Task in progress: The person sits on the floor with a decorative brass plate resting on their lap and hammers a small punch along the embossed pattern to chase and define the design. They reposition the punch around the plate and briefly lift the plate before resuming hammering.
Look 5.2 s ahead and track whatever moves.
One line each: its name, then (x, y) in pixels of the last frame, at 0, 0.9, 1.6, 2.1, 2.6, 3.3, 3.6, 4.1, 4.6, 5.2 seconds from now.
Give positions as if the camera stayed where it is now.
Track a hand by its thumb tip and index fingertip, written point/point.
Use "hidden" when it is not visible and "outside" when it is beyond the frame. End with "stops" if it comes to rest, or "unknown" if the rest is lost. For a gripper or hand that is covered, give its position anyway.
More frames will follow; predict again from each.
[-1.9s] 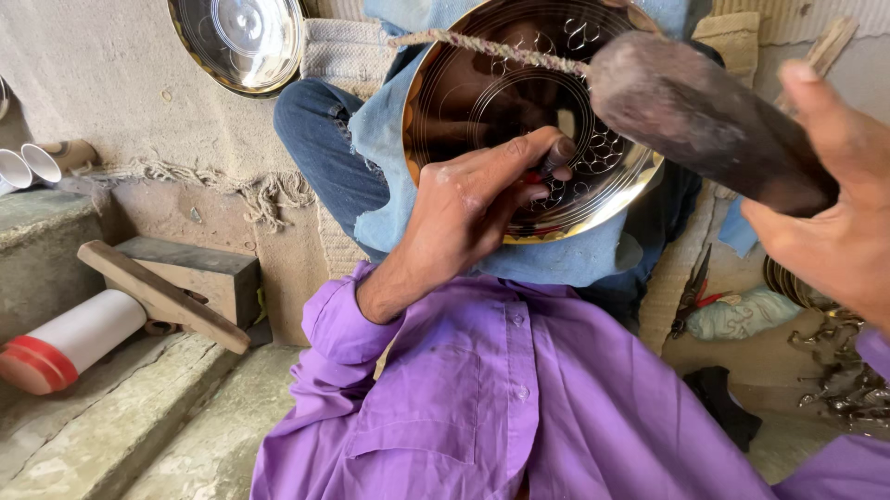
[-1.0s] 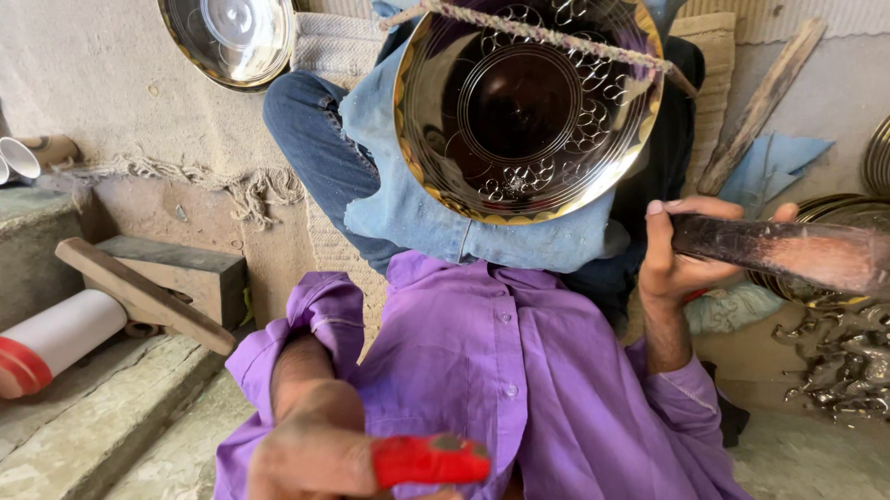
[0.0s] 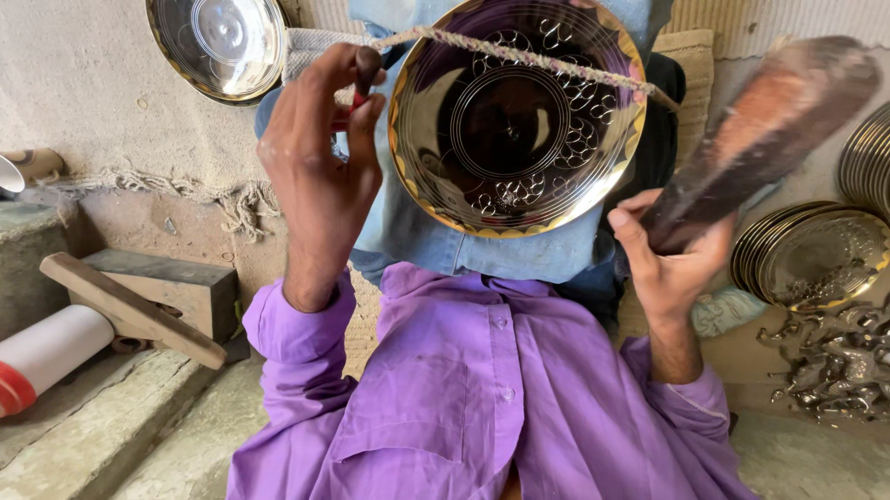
dark wooden mallet: (751, 142) (774, 65) (786, 127) (773, 187) (779, 135) (821, 142) (811, 108) (648, 77) (591, 114) (592, 103)
metal punch with red band: (362, 83) (413, 145) (383, 147) (481, 135) (525, 141) (531, 143) (533, 143) (510, 140) (489, 159) (471, 158)
left hand: (366, 90)/(350, 53) (404, 160)/(407, 126) (382, 148)/(379, 122) (503, 157)/(482, 112) (526, 168)/(530, 100) (523, 172)/(533, 103) (521, 173)/(533, 108) (514, 166)/(508, 119) (501, 164)/(476, 127) (496, 167)/(459, 146)
right hand: (622, 212)/(687, 179) (649, 152)/(723, 103) (644, 174)/(724, 139) (636, 195)/(708, 174) (667, 211)/(739, 174) (711, 195)/(795, 111) (696, 177)/(768, 96) (708, 155)/(684, 57) (731, 147)/(639, 66) (744, 140)/(641, 74)

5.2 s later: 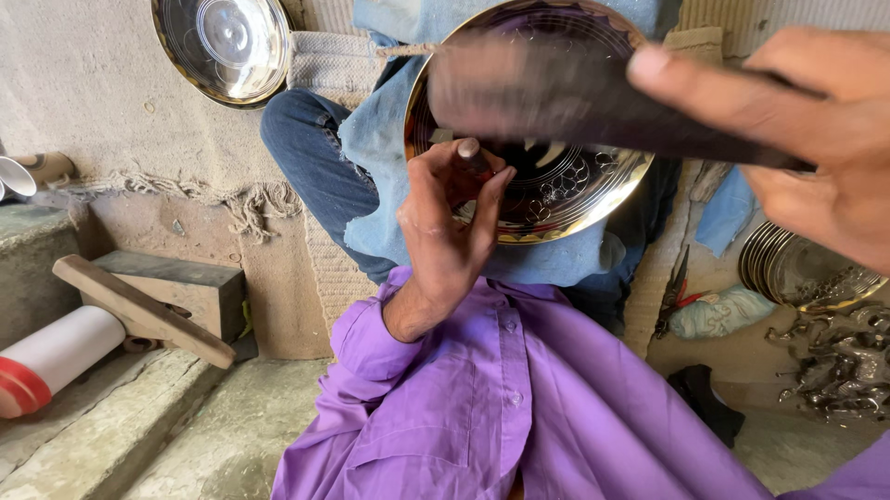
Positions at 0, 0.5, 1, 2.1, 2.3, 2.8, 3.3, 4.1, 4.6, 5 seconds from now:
dark wooden mallet: (598, 104) (680, 115) (710, 141) (689, 241) (701, 212) (646, 230) (699, 134) (600, 109) (606, 116) (646, 128)
metal punch with red band: (476, 160) (546, 156) (558, 158) (569, 208) (571, 178) (564, 201) (536, 150) (483, 153) (486, 159) (525, 155)
left hand: (501, 169)/(464, 148) (534, 175)/(551, 124) (542, 184)/(579, 125) (529, 220)/(605, 191) (538, 194)/(603, 154) (522, 207)/(600, 186) (525, 171)/(546, 126) (506, 171)/(477, 136) (507, 167)/(475, 133) (526, 171)/(531, 120)
right hand: (753, 141)/(648, 76) (707, 164)/(758, 90) (694, 213)/(755, 136) (657, 251)/(719, 223) (650, 250)/(703, 223) (665, 253)/(702, 242) (683, 198)/(750, 117) (726, 151)/(637, 71) (716, 148)/(669, 62) (733, 172)/(700, 77)

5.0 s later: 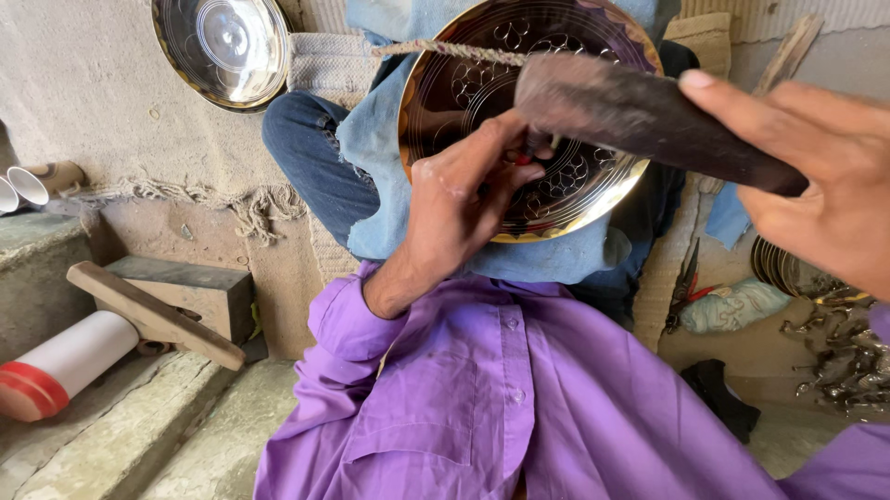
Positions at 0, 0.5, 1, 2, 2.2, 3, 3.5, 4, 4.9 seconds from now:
dark wooden mallet: (651, 119) (747, 191) (741, 277) (667, 115) (673, 139) (642, 252) (677, 193) (740, 124) (578, 113)
metal punch with red band: (527, 151) (577, 185) (528, 140) (526, 152) (546, 161) (569, 225) (552, 169) (547, 162) (467, 163)
left hand: (529, 168)/(532, 115) (519, 202)/(603, 160) (526, 163)/(546, 118) (525, 175)/(531, 110) (533, 187)/(560, 118) (526, 232)/(602, 209) (531, 193)/(571, 147) (531, 187)/(562, 129) (490, 172)/(455, 142)
right hand: (743, 162)/(705, 66) (689, 235)/(743, 185) (633, 245)/(740, 229) (704, 196)/(729, 118) (712, 215)/(733, 127) (653, 257)/(684, 249) (677, 235)/(741, 210) (674, 213)/(725, 151) (745, 146)/(627, 74)

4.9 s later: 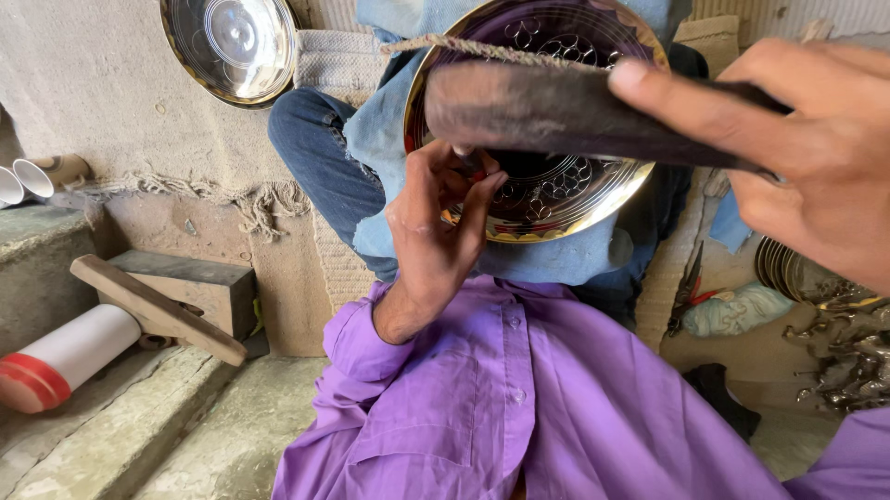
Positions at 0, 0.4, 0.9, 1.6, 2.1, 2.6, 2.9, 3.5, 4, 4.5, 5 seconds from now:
dark wooden mallet: (584, 114) (678, 94) (733, 110) (802, 198) (814, 263) (715, 176) (707, 113) (660, 113) (881, 108) (779, 148) (667, 251)
metal punch with red band: (471, 162) (450, 139) (528, 109) (596, 137) (612, 173) (597, 157) (564, 129) (524, 146) (564, 133) (599, 167) (597, 225)
left hand: (495, 172)/(460, 142) (483, 153)/(447, 117) (533, 124)/(526, 84) (583, 165)/(618, 100) (588, 194)/(653, 155) (574, 172)/(627, 123) (554, 157)/(569, 90) (544, 153)/(522, 104) (559, 158)/(573, 99) (584, 193)/(629, 135) (570, 230)/(644, 231)
right hand: (751, 150)/(635, 76) (655, 173)/(765, 65) (627, 196)/(729, 139) (661, 231)/(739, 198) (708, 275)/(844, 262) (706, 230)/(777, 181) (749, 179)/(789, 106) (768, 162)/(721, 60) (772, 177)/(824, 107) (729, 224)/(811, 154) (656, 258)/(720, 270)

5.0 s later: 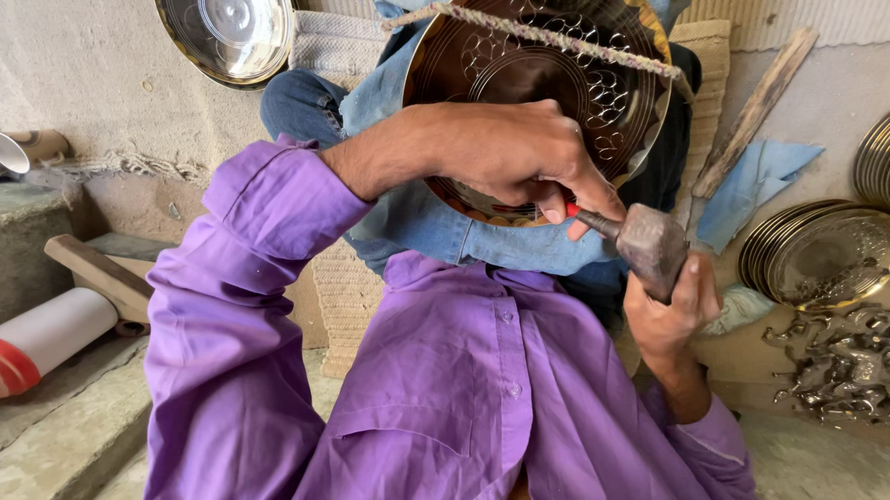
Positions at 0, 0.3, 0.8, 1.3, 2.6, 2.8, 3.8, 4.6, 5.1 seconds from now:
dark wooden mallet: (655, 250) (688, 285) (673, 184) (678, 91) (774, 191) (671, 204) (765, 311) (654, 213) (674, 129)
metal punch with red band: (590, 219) (587, 228) (587, 172) (533, 131) (579, 169) (586, 187) (582, 226) (574, 191) (530, 141)
left hand: (563, 224)/(636, 226) (552, 228)/(622, 242) (566, 188)/(619, 143) (529, 161)/(530, 100) (562, 195)/(604, 142) (558, 201)/(616, 169) (543, 231)/(610, 235) (541, 204)/(606, 172) (518, 167)/(533, 108)
right hand: (644, 258)/(706, 269) (646, 258)/(688, 256) (678, 232)/(767, 173) (715, 166)/(743, 69) (704, 252)/(763, 207) (677, 256)/(739, 202) (663, 278)/(782, 281) (650, 256)/(722, 217) (689, 199)/(729, 107)

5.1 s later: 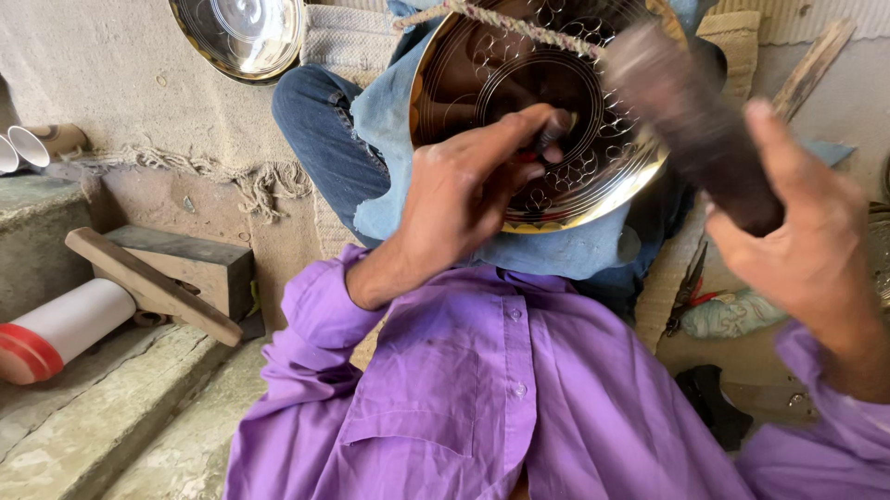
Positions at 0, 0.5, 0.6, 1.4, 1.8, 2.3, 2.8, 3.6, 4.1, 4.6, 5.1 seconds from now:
dark wooden mallet: (695, 128) (635, 75) (613, 119) (603, 112) (662, 70) (794, 150) (720, 240) (678, 257) (699, 155) (624, 126) (820, 78)
metal punch with red band: (544, 139) (502, 143) (494, 159) (481, 161) (507, 136) (509, 132) (574, 190) (571, 212) (545, 147) (490, 147) (476, 135)
left hand: (530, 165)/(548, 106) (514, 165)/(499, 124) (512, 164)/(488, 126) (505, 162)/(474, 126) (520, 166)/(505, 112) (515, 151)/(517, 113) (553, 213)/(622, 176) (535, 224)/(611, 206) (529, 164)/(566, 105) (506, 157)/(485, 107) (496, 147)/(465, 107)
right hand: (709, 199)/(754, 106) (732, 145)/(696, 47) (746, 145)/(667, 59) (759, 150)/(669, 82) (738, 135)/(733, 26) (715, 264)/(818, 114) (627, 283)/(693, 256) (635, 272)/(701, 272) (686, 228)/(755, 165) (721, 177)/(669, 98) (736, 128)/(738, 82)

